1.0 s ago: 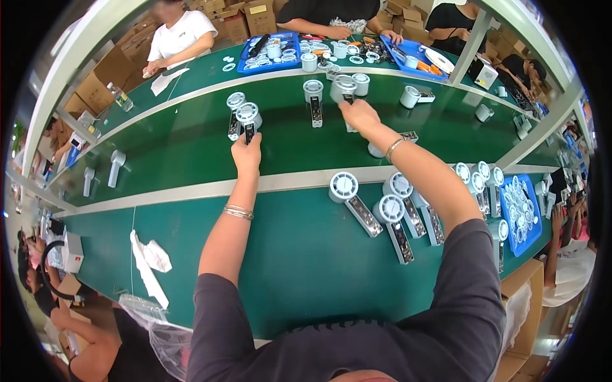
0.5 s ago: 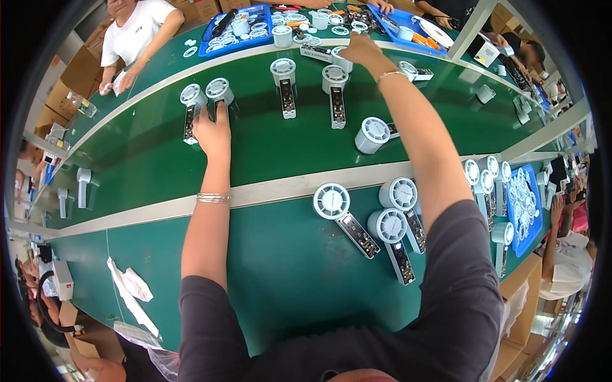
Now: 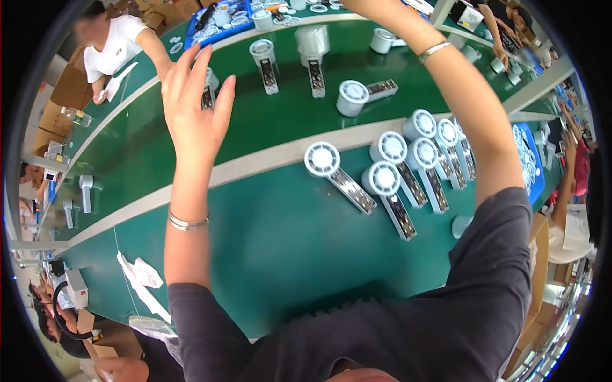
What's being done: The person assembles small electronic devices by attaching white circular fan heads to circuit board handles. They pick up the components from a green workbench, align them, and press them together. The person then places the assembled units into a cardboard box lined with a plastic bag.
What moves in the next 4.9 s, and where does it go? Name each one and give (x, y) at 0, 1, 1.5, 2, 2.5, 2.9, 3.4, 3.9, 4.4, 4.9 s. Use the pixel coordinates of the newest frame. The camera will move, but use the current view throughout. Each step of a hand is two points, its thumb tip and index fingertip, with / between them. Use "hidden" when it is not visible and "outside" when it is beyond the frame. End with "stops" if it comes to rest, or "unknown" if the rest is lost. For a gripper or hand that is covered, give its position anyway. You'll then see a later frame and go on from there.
white handheld fan with exposed circuit handle: (208, 90) (249, 125) (219, 220) (230, 216) (218, 221) (211, 222) (221, 222) (230, 221) stops
white handheld fan with exposed circuit handle: (336, 175) (336, 175) (330, 174) (324, 169) (299, 197) (295, 196) (299, 198) (303, 198) (306, 195) (309, 194)
left hand: (223, 80)/(208, 50) (255, 147)/(244, 147) (227, 230)/(227, 221) (232, 231)/(234, 217) (222, 235)/(225, 224) (216, 235)/(217, 224) (228, 237)/(225, 223) (236, 236)/(231, 222) stops
right hand: outside (403, 180)/(414, 169) (341, 199)/(345, 192) (333, 196)/(342, 177) (305, 207)/(302, 203) (297, 206)/(293, 202) (301, 211)/(302, 201) (311, 210)/(310, 191) (314, 207)/(312, 188) (317, 206)/(314, 189)

